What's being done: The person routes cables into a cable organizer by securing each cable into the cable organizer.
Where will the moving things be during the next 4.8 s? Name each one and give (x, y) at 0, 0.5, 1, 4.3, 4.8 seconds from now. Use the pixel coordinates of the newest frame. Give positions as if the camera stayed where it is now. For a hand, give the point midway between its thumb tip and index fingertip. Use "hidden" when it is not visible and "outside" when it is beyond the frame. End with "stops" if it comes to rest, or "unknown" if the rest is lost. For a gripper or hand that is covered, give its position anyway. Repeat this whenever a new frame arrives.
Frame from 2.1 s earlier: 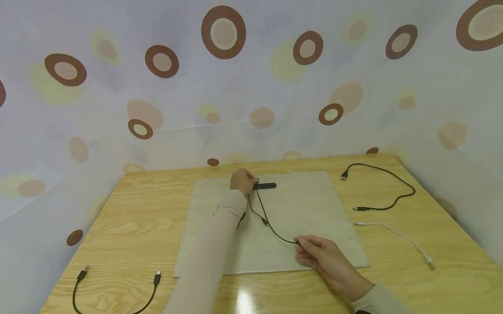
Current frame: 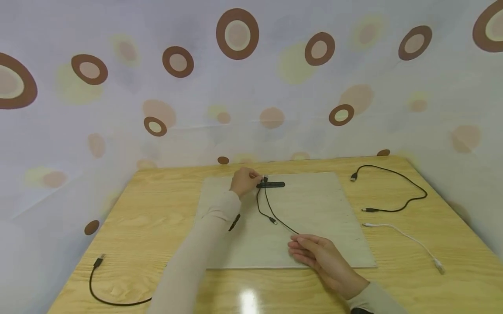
left hand: (266, 177) (259, 184) (244, 197) unknown
right hand: (298, 234) (285, 235) (274, 235) (217, 253) (219, 253)

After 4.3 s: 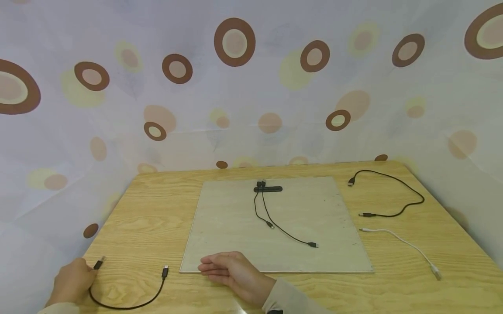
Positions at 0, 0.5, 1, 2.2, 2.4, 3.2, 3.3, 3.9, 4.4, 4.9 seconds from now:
thicker black USB cable: hidden hidden hidden (126, 276) (128, 279) (129, 279) (129, 277) (129, 276) (137, 275) (154, 278)
right hand: (213, 256) (215, 256) (217, 256) (192, 262) (189, 265) (189, 258) (190, 255) (198, 237) (197, 237) (206, 245)

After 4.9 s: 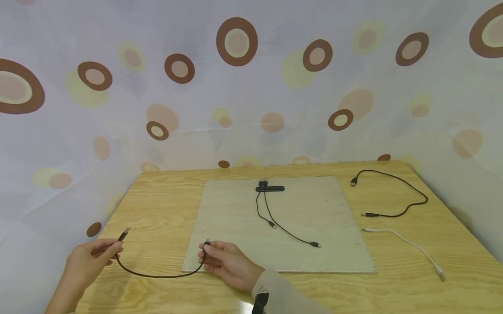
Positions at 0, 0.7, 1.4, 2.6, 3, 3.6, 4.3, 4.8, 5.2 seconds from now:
thicker black USB cable: (157, 277) (169, 274) (193, 262) (221, 262) (232, 254) (242, 245) (257, 237) (267, 234) (269, 232)
left hand: (133, 239) (149, 229) (171, 221) (208, 211) (219, 206) (224, 198) (229, 189) (243, 180) (254, 174)
right hand: (208, 244) (221, 247) (242, 236) (267, 237) (279, 234) (293, 229) (306, 233) (310, 234) (313, 236)

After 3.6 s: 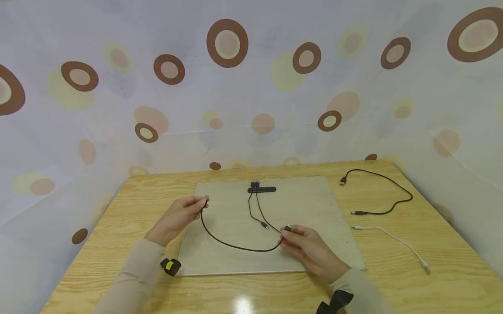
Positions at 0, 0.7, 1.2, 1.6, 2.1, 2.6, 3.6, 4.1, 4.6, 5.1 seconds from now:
thicker black USB cable: (235, 247) (250, 238) (259, 235) (262, 232) (274, 231) (277, 231) (280, 230) stops
left hand: (216, 199) (221, 191) (235, 181) (246, 175) (256, 173) (265, 173) (267, 178) stops
right hand: (286, 229) (299, 232) (302, 233) (305, 235) (315, 235) stops

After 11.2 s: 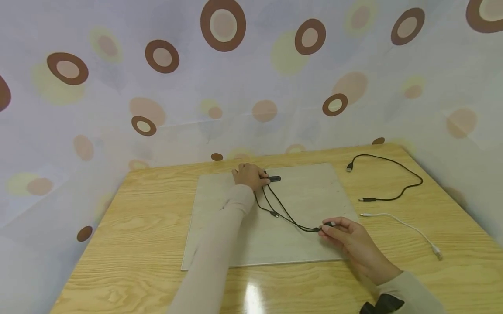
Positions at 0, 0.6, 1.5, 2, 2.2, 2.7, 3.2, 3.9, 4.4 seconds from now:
left hand: (274, 178) (272, 175) (271, 183) (274, 186) (277, 191) (282, 195) (293, 200) (316, 218) (321, 229)
right hand: (325, 223) (329, 223) (335, 222) (338, 223) (338, 224) (337, 224) (359, 201) (387, 166) (380, 160)

